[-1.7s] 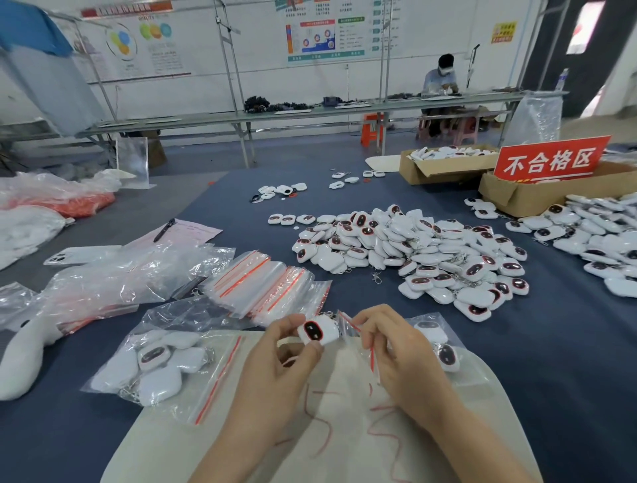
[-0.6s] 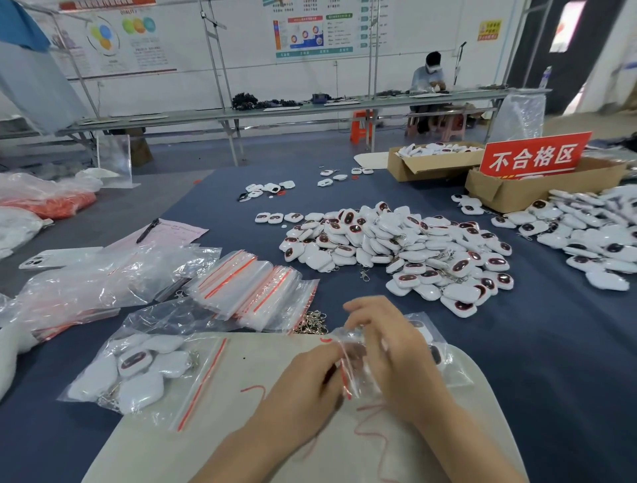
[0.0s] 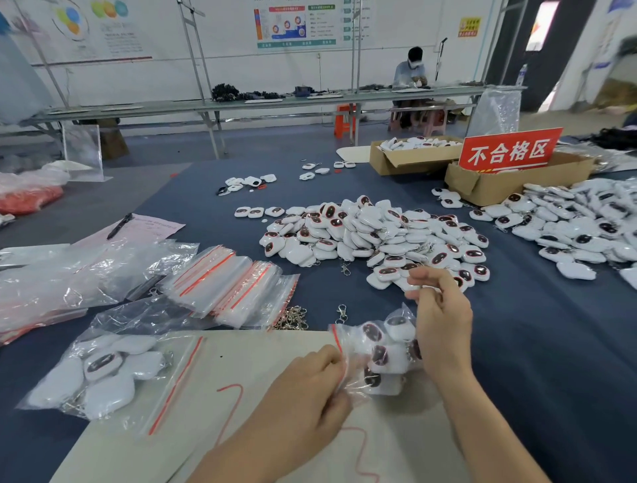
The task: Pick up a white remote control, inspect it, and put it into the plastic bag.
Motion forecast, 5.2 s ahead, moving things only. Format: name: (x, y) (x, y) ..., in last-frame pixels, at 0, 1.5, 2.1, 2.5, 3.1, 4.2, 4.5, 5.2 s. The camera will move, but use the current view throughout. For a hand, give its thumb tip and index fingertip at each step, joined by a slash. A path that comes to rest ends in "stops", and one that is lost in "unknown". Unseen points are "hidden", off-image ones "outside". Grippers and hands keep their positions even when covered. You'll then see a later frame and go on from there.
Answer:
white keychain remote control: (388, 358) (386, 375) stops
white keychain remote control: hidden hidden (329, 239) (311, 275) (324, 289) (321, 285) (326, 283) (321, 280)
clear zip bag with red seal: (383, 356) (346, 374) stops
left hand: (348, 392)/(355, 387) (332, 260)/(332, 246) (323, 233)/(322, 254) (299, 267)/(316, 268) (316, 277)/(322, 271) (314, 280)/(318, 283) (319, 279)/(326, 279) (325, 289)/(325, 273)
right hand: (429, 295)/(408, 276) (395, 262)/(378, 246) (389, 255)/(376, 238) (318, 282)/(313, 263) (332, 274)/(327, 267) (329, 276)/(322, 264) (331, 273)/(325, 262) (331, 271)/(325, 263)

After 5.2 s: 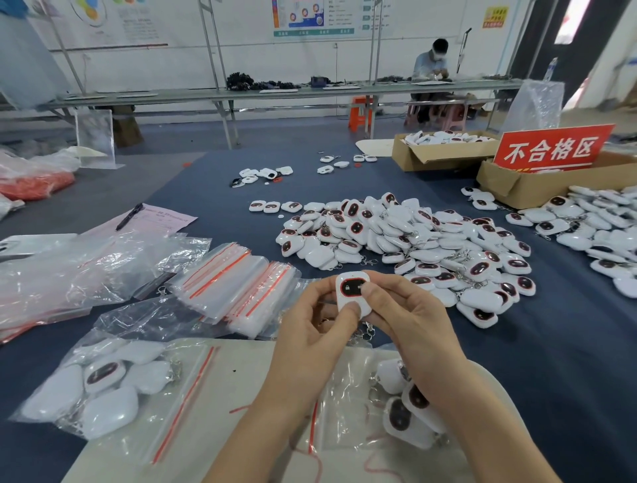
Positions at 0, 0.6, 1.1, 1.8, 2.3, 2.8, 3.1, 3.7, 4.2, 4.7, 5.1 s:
white keychain remote control: (352, 293) (350, 295) (341, 287) (342, 284) (335, 290) (334, 288) (320, 279) (275, 359) (309, 370) (308, 363) (308, 373)
clear zip bag with red seal: (370, 399) (370, 399) (370, 399) (370, 399) (370, 399) (370, 399) (370, 399) (397, 392) (411, 388) (408, 389) (395, 391)
left hand: (357, 303)/(357, 284) (354, 303)/(353, 286) (339, 297)/(342, 281) (343, 298)/(339, 277) (344, 301)/(329, 286) (341, 301)/(328, 289) (317, 278)/(329, 276) (267, 357)/(282, 362) (335, 375)/(335, 373) (318, 358)/(349, 362) (308, 357)/(308, 369)
right hand: (365, 284)/(357, 272) (365, 289)/(355, 280) (360, 288)/(345, 277) (364, 289)/(350, 266) (352, 298)/(341, 284) (353, 300)/(345, 282) (353, 299)/(347, 277) (337, 362)/(320, 374) (339, 343)/(326, 363) (354, 335)/(335, 350) (354, 334)/(337, 353)

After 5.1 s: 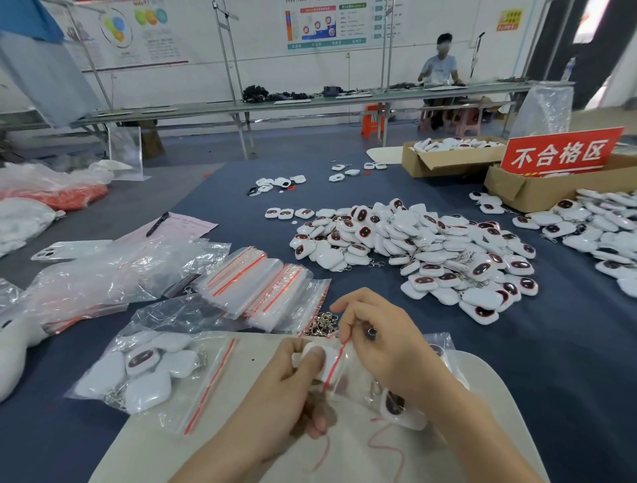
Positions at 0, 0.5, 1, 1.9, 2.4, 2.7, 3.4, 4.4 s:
white keychain remote control: hidden hidden hidden hidden (333, 258) (338, 257) (336, 297) (336, 294)
clear zip bag with red seal: (398, 380) (402, 376) (389, 381) (381, 379) (371, 385) stops
left hand: (318, 347)/(318, 358) (321, 356)/(338, 368) (363, 371)/(384, 366) (341, 363)/(333, 319) (328, 265)/(324, 249) (331, 255)/(323, 252) (332, 297)/(341, 286) (328, 292)/(328, 274)
right hand: (359, 326)/(343, 342) (349, 332)/(332, 343) (390, 289)/(367, 282) (432, 283)/(424, 269) (426, 281)/(416, 267) (416, 283)/(402, 273) (346, 302)/(342, 276) (348, 295)/(337, 278)

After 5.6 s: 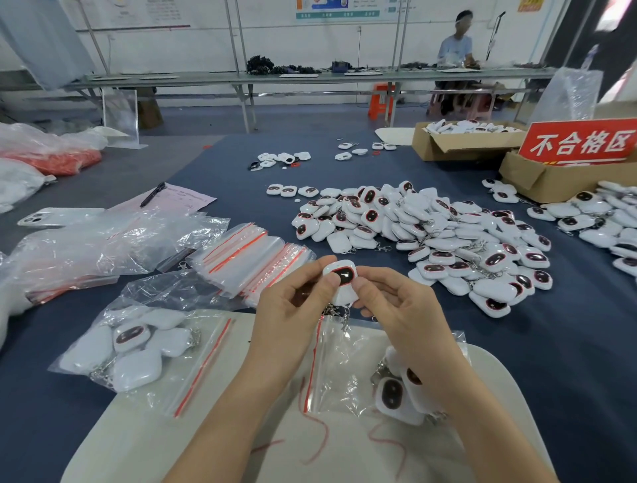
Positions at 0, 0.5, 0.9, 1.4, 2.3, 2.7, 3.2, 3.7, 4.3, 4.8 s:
white keychain remote control: (341, 281) (349, 287) (346, 284) (346, 283) (349, 282) (327, 267) (311, 270) (323, 283) (284, 277) (295, 338)
clear zip bag with red seal: (370, 371) (370, 371) (370, 371) (370, 371) (370, 371) (370, 371) (370, 371) (370, 371) (370, 371) (400, 368)
left hand: (335, 274)/(340, 258) (340, 282)/(349, 259) (348, 293)/(351, 259) (349, 291)/(352, 257) (344, 291)/(354, 279) (329, 280)/(321, 246) (325, 282)/(324, 262) (342, 290)/(312, 280) (291, 282)/(289, 280) (287, 338)/(308, 334)
right hand: (351, 280)/(349, 271) (352, 282)/(351, 280) (356, 279)/(349, 278) (358, 279)/(351, 281) (367, 278)/(345, 262) (357, 282)/(342, 262) (340, 295)/(335, 266) (337, 301)/(335, 268) (357, 289)/(341, 274) (339, 331)/(328, 341)

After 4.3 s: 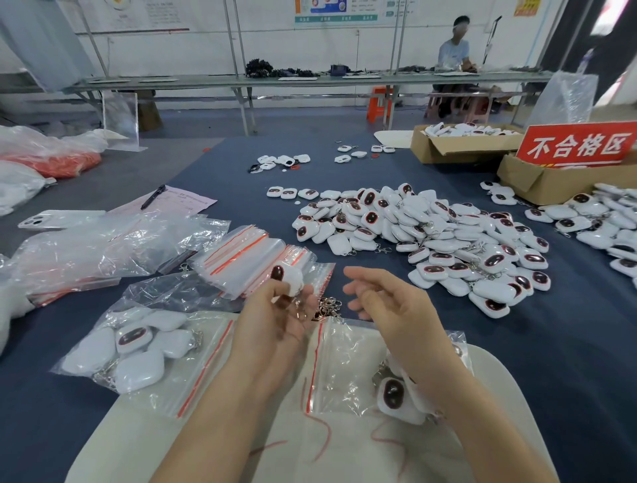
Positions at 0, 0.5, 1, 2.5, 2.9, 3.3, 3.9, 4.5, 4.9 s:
white keychain remote control: (287, 279) (298, 336) (302, 310) (380, 362) (375, 369) (356, 368) (352, 364) stops
clear zip bag with red seal: (373, 370) (403, 374) (413, 386) (395, 379) (392, 382) (384, 379) (373, 381) stops
left hand: (293, 283)/(291, 282) (289, 339)/(310, 335) (294, 316)/(310, 323) (367, 377)/(372, 353) (366, 367)/(373, 363) (333, 354)/(357, 359) (294, 357)/(321, 353) (290, 347)/(313, 348) (290, 338)/(315, 349)
right hand: (359, 290)/(343, 275) (341, 332)/(330, 342) (352, 327)/(337, 342) (444, 332)/(408, 326) (453, 333)/(417, 318) (459, 332)/(421, 312) (448, 332)/(413, 329) (449, 327)/(413, 320) (463, 311)/(437, 291)

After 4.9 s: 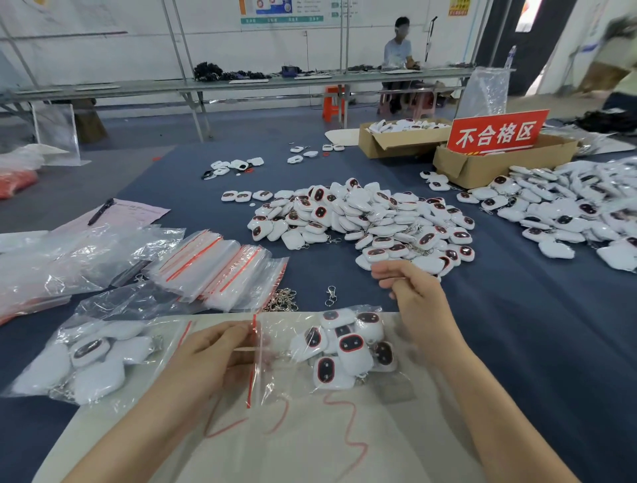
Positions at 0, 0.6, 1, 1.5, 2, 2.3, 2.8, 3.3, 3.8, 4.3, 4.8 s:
white keychain remote control: hidden hidden hidden (320, 227) (346, 238) (340, 243) (335, 260) (339, 257) (337, 256) (335, 258) (335, 248)
left hand: (245, 328)/(268, 334) (314, 238)/(311, 228) (326, 231)/(322, 226) (313, 232)/(321, 203) (331, 231)/(335, 224) (332, 238)/(335, 235) (329, 248)/(342, 241) (329, 249)/(341, 240) (335, 258)/(340, 243) (336, 263)/(343, 244) (336, 251)/(338, 237)
right hand: (399, 285)/(374, 271) (377, 259)/(360, 248) (378, 261)/(360, 250) (363, 240)/(353, 230) (351, 241)/(342, 236) (345, 246)/(337, 238) (340, 249)/(329, 249) (346, 249)/(338, 247) (345, 249)/(337, 244) (342, 253)/(335, 250) (348, 243)/(336, 241)

